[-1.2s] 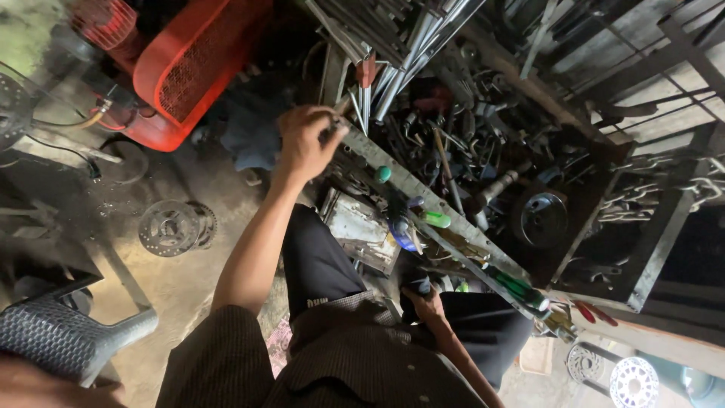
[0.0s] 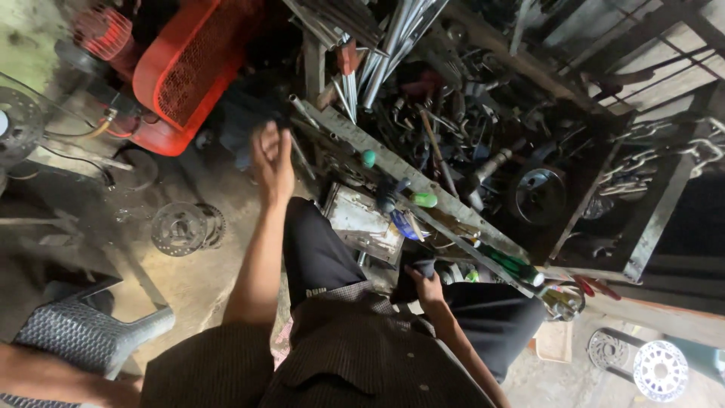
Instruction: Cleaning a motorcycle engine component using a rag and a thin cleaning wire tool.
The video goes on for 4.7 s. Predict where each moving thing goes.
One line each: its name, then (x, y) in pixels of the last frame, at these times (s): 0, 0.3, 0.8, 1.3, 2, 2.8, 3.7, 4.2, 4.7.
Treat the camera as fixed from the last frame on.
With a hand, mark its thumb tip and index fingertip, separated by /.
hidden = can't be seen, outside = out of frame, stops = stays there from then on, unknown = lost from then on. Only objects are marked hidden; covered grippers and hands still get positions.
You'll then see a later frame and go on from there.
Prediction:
black rag: (415, 275) (404, 247) (406, 253) (427, 272) (382, 300) (390, 280) (395, 280) (386, 275) (396, 272)
left hand: (286, 133)/(270, 122) (372, 237)/(369, 231) (398, 244)/(385, 231) (407, 273)/(395, 239) (406, 309)/(419, 238) (393, 276)/(401, 238) (334, 144)/(332, 124) (330, 118)/(324, 111) (315, 118)/(310, 113)
right hand: (408, 267)/(410, 265) (437, 234)/(406, 228) (459, 252)/(418, 230) (443, 260)/(414, 258) (386, 298)/(377, 282) (388, 296)/(382, 269) (403, 266)/(407, 262) (394, 265)/(399, 258) (426, 257)/(399, 256)

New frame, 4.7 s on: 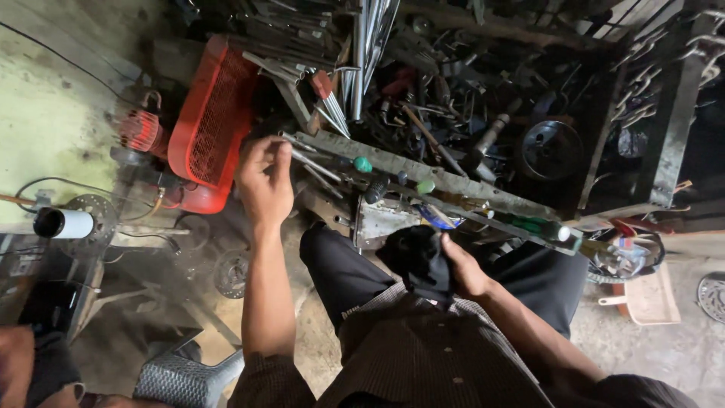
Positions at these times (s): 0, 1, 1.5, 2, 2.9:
black rag: (418, 261) (440, 244) (435, 236) (440, 242) (443, 233)
thin cleaning wire tool: (283, 143) (427, 215) (414, 211) (407, 236) (416, 219)
left hand: (286, 145)/(282, 142) (429, 223)/(430, 210) (416, 214)/(409, 207) (426, 232)/(427, 221) (418, 226)/(422, 214)
right hand: (441, 238)/(418, 245) (439, 227)/(427, 213) (429, 248)/(426, 214) (431, 250)/(431, 216) (432, 253)/(435, 216)

